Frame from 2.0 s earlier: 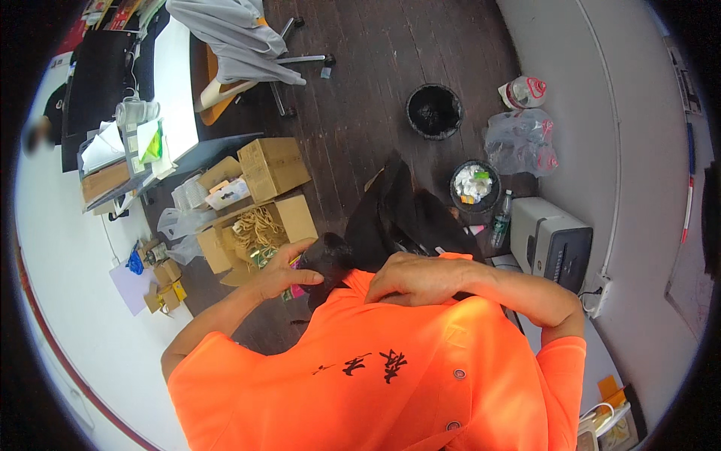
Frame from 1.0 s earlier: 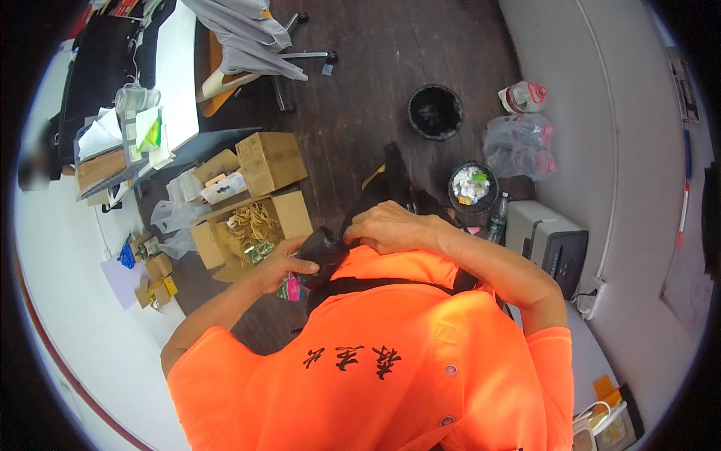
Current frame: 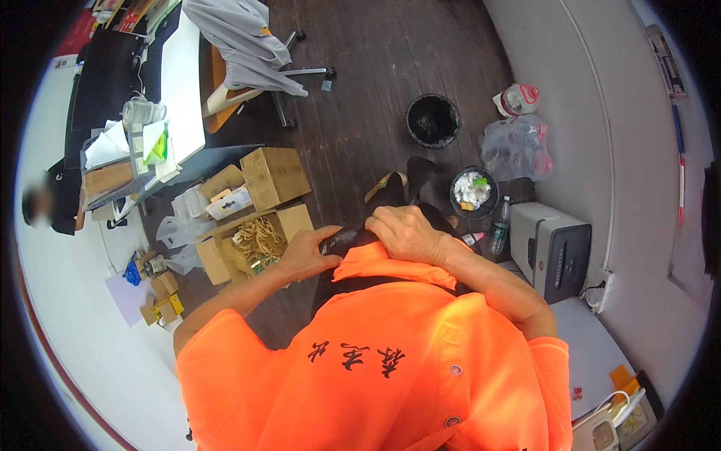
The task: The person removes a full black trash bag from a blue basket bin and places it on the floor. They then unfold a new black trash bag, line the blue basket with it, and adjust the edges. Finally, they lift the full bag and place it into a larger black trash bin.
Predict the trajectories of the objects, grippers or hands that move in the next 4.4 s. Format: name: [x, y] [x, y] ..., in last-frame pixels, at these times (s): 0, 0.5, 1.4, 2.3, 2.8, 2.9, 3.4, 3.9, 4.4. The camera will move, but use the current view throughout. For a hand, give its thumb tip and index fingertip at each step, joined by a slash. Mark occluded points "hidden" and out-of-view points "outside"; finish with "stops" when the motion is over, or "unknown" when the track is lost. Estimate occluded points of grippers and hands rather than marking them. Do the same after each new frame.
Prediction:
empty black trash bag: [403, 192] [412, 190] [416, 191] [470, 209] [541, 162] [537, 159] [469, 151] [510, 165] [518, 194]
pink and green paper label: [304, 278] [316, 268] [315, 274] [418, 235] [487, 206] [496, 187] [407, 112] [442, 193] [476, 194]
left hand: [335, 259]/[341, 231] [356, 247]/[368, 245] [347, 253]/[355, 243] [352, 231]/[344, 213] [530, 187]/[523, 185] [538, 154]/[530, 151] [434, 58]/[428, 62] [494, 182]/[488, 169] [501, 176]/[492, 185]
right hand: [379, 234]/[377, 224] [392, 237]/[390, 231] [402, 243]/[396, 238] [480, 173]/[469, 163] [595, 149]/[575, 117] [585, 169]/[556, 140] [490, 226]/[484, 221] [510, 190]/[510, 201] [550, 212]/[542, 217]

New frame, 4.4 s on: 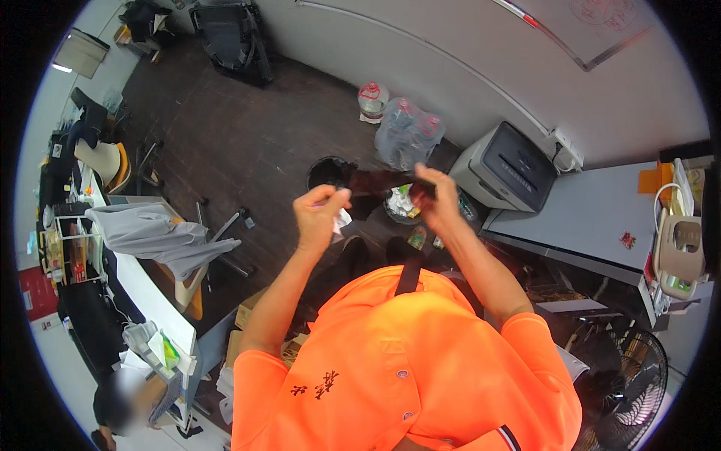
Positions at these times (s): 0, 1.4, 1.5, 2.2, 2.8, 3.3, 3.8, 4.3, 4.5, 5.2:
empty black trash bag: [375, 187] [385, 194] [385, 192] [381, 207] [392, 216] [395, 196] [412, 209] [394, 206] [391, 197] [385, 192]
pink and green paper label: [340, 222] hidden hidden [356, 235] [360, 240] [343, 231] [346, 246] [334, 229] [335, 220] [299, 203]
left hand: [344, 192]/[345, 204] [401, 221]/[381, 218] [399, 223]/[382, 220] [377, 209]/[372, 211] [385, 217]/[382, 217] [336, 188]/[339, 189] [353, 202]/[361, 200] [346, 184]/[349, 195] [319, 162]/[331, 172] [303, 160]/[302, 162]
right hand: [421, 166]/[418, 177] [390, 204]/[393, 209] [392, 204]/[395, 209] [401, 206]/[398, 213] [401, 218]/[402, 223] [453, 199]/[446, 199] [469, 189]/[460, 187] [440, 213]/[447, 203] [469, 209]/[467, 198] [461, 185]/[465, 189]

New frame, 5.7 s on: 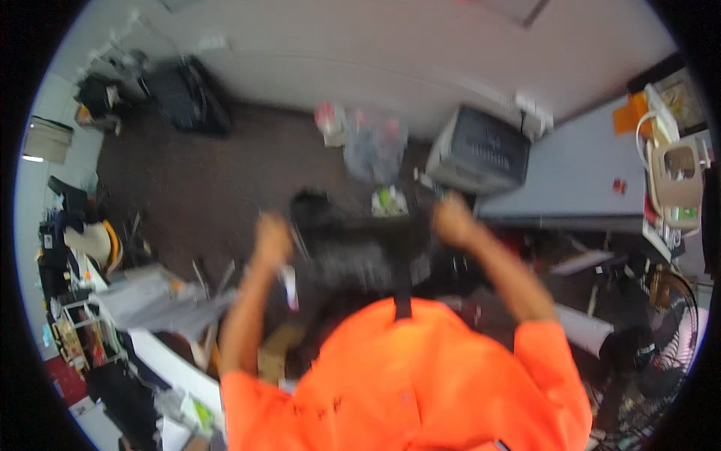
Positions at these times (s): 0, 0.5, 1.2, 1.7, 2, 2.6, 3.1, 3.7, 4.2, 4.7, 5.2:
empty black trash bag: [360, 248] [358, 243] [379, 253] [421, 211] [433, 200] [378, 213] [380, 179] [409, 179] [410, 186] [403, 180] [412, 167]
pink and green paper label: [288, 284] [267, 240] [293, 274] [369, 195] [378, 228] [346, 230] [317, 241] [337, 247] [354, 252] [358, 259] [355, 251]
left hand: [279, 222]/[281, 217] [279, 204]/[280, 200] [304, 249]/[302, 239] [432, 228]/[413, 165] [402, 202]/[409, 177] [367, 200]/[370, 199] [344, 214]/[346, 208] [368, 207]/[377, 193] [367, 211]/[369, 209] [362, 214]/[369, 213] [363, 207]/[367, 208]
right hand: [440, 211]/[440, 210] [424, 214]/[428, 217] [434, 222]/[427, 219] [422, 200]/[406, 198] [448, 176]/[433, 173] [391, 218]/[394, 211] [371, 207]/[367, 202] [382, 203]/[378, 201] [379, 210]/[383, 204] [381, 214]/[382, 208] [383, 208]/[384, 200]

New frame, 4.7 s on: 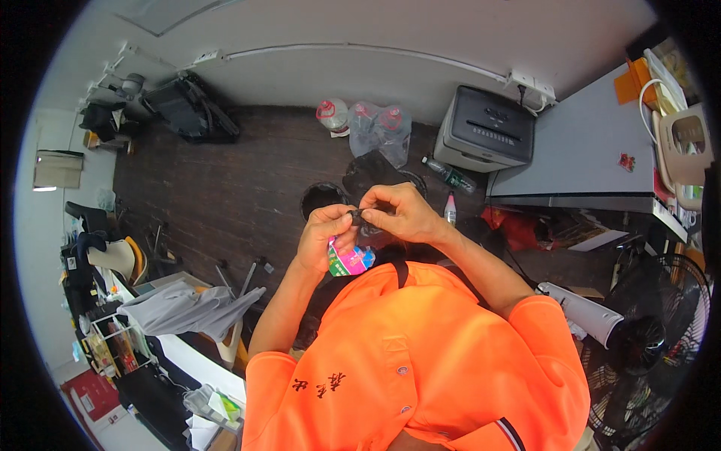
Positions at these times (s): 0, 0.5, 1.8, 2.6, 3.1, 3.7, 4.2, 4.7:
empty black trash bag: [372, 184] [382, 169] [354, 199] [367, 222] [393, 237] [382, 212] stops
pink and green paper label: [348, 258] [346, 250] hidden [301, 250] [346, 246] [373, 225] [375, 228] [381, 227]
left hand: [348, 215]/[356, 213] [351, 207]/[355, 207] [361, 210]/[359, 205] [332, 250]/[325, 257] [374, 241]/[367, 242] [380, 213]/[374, 215] [382, 215]/[378, 217] [376, 198]/[375, 190]
right hand: [366, 213]/[368, 208] [369, 207]/[368, 200] [376, 193]/[372, 195] [403, 225]/[400, 228] [428, 180]/[432, 184] [419, 187]/[419, 186] [401, 213]/[398, 210] [420, 218]/[418, 210]

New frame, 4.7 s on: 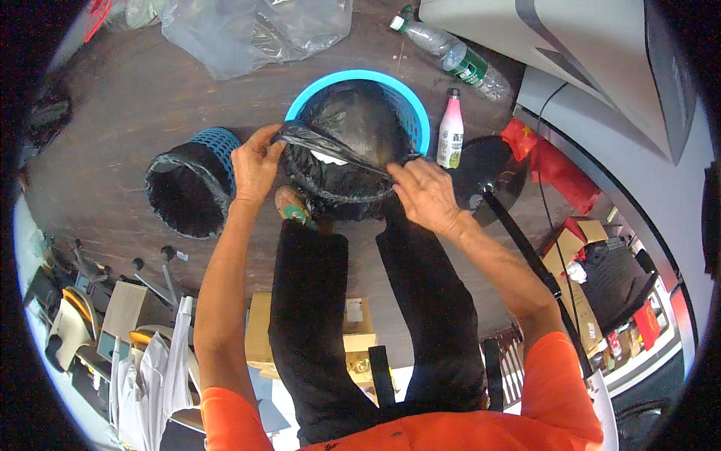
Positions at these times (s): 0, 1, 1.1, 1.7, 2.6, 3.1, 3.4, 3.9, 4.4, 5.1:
empty black trash bag: [347, 210] [347, 210] [347, 210] [347, 210] [347, 210] [347, 210] [346, 229] [370, 321] [351, 327] [368, 385]
full black trash bag: [351, 138] [343, 141] [342, 140] [331, 166] [469, 323] [407, 248] [417, 260] [445, 325] stops
pink and green paper label: [311, 219] [338, 225] [337, 211] [363, 255] [333, 301] [261, 206] [276, 249] [280, 335] [235, 326] [306, 368]
left hand: [284, 149]/[278, 125] [392, 212]/[388, 206] [379, 209]/[371, 205] [372, 190]/[377, 188] [319, 304]/[325, 299] [301, 186]/[289, 156] [293, 210]/[286, 216] [280, 286]/[283, 296] [240, 284]/[229, 268] [313, 333]/[320, 322]
right hand: [401, 190]/[397, 171] [383, 173]/[381, 175] [392, 174]/[391, 172] [388, 222]/[394, 216] [483, 315]/[484, 304] [434, 259]/[434, 257] [420, 274]/[421, 271] [411, 272]/[429, 254] [402, 272]/[399, 258] [400, 358]/[452, 295]

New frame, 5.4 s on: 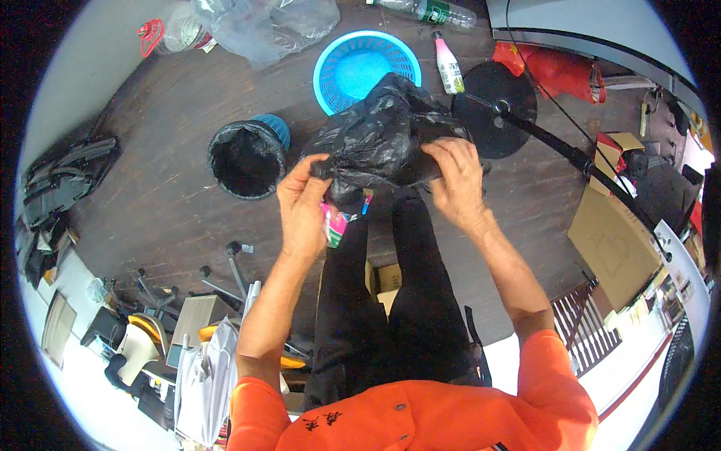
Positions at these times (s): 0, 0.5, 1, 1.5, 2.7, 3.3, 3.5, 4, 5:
empty black trash bag: [381, 141] [364, 95] [358, 85] [349, 102] [361, 56] [361, 55] [360, 52] [362, 64] [369, 64]
pink and green paper label: [335, 223] [333, 200] [332, 182] [335, 176] [311, 112] [312, 142] [316, 148] [334, 157] [353, 151]
left hand: [327, 172]/[332, 161] [294, 102]/[287, 88] [337, 117]/[320, 118] [333, 130]/[334, 134] [310, 78]/[307, 78] [310, 95]/[305, 100] [315, 102]/[311, 105] [331, 117]/[332, 123] [349, 115]/[350, 127]
right hand: [430, 175]/[433, 140] [476, 93]/[466, 70] [400, 167]/[389, 140] [417, 162]/[411, 143] [411, 35]/[409, 34] [418, 61]/[421, 61] [418, 66]/[423, 48] [398, 130]/[382, 121] [395, 138]/[385, 131]

